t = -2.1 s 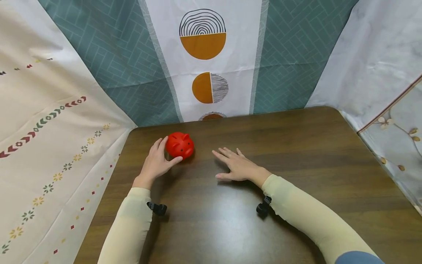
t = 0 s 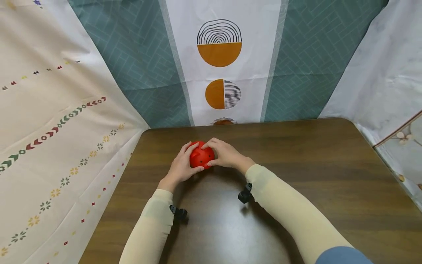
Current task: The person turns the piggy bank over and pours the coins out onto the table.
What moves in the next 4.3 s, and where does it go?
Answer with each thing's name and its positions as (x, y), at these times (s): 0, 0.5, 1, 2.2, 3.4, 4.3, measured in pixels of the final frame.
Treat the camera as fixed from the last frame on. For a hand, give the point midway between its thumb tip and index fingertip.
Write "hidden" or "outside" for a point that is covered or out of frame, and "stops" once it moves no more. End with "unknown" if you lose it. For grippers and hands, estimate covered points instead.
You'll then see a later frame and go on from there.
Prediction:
red piggy bank: (201, 155) (205, 157) (217, 161) (239, 166) (241, 162) (240, 159)
left hand: (199, 156) (203, 158) (214, 163) (238, 167) (237, 162) (235, 155)
right hand: (203, 158) (205, 160) (217, 166) (241, 172) (244, 163) (245, 159)

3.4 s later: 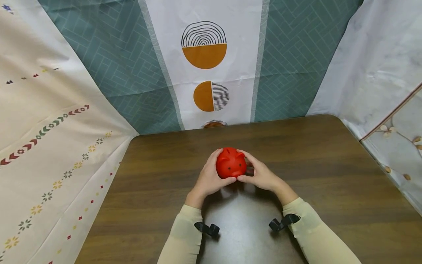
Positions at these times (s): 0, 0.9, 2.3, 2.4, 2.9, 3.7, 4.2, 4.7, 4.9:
right hand: (235, 165) (236, 160) (240, 156) (240, 155) (240, 155) (241, 153) (242, 152) (240, 154) (239, 155)

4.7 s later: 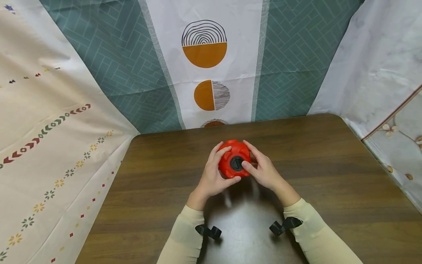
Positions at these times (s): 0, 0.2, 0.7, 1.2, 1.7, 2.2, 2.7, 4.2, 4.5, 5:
right hand: (240, 153) (239, 154) (239, 155) (239, 163) (238, 162) (238, 163) stops

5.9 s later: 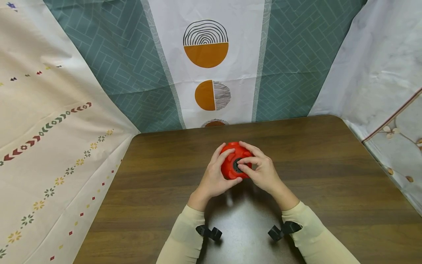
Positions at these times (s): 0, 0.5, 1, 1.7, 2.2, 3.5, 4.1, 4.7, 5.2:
black round stopper plug: (239, 166) (240, 168) (240, 166) (240, 167) (242, 170) (240, 166) (240, 166) (254, 157) (279, 158)
right hand: (236, 166) (237, 168) (237, 167) (237, 169) (238, 172) (237, 168) (238, 166) (253, 158) (276, 159)

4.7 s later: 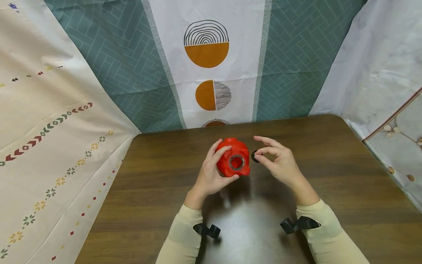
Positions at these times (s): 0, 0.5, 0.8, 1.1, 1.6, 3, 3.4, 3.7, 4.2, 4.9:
black round stopper plug: (255, 156) (279, 157) (294, 161) (293, 167) (290, 170) (287, 175) stops
right hand: (254, 157) (277, 158) (291, 163) (291, 168) (287, 172) (284, 176) (284, 177) (284, 176) (285, 174) (269, 154)

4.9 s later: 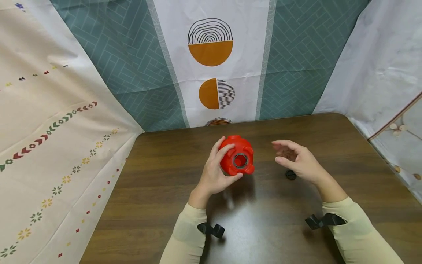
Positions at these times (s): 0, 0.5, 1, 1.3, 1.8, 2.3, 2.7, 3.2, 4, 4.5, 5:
left hand: (237, 160) (236, 160) (242, 164) (242, 159) (234, 150) (233, 151) (231, 152) (230, 149) (230, 149) (232, 153) (232, 155)
right hand: (273, 153) (247, 153) (244, 152) (246, 150) (242, 154) (241, 155) (243, 151) (240, 154) stops

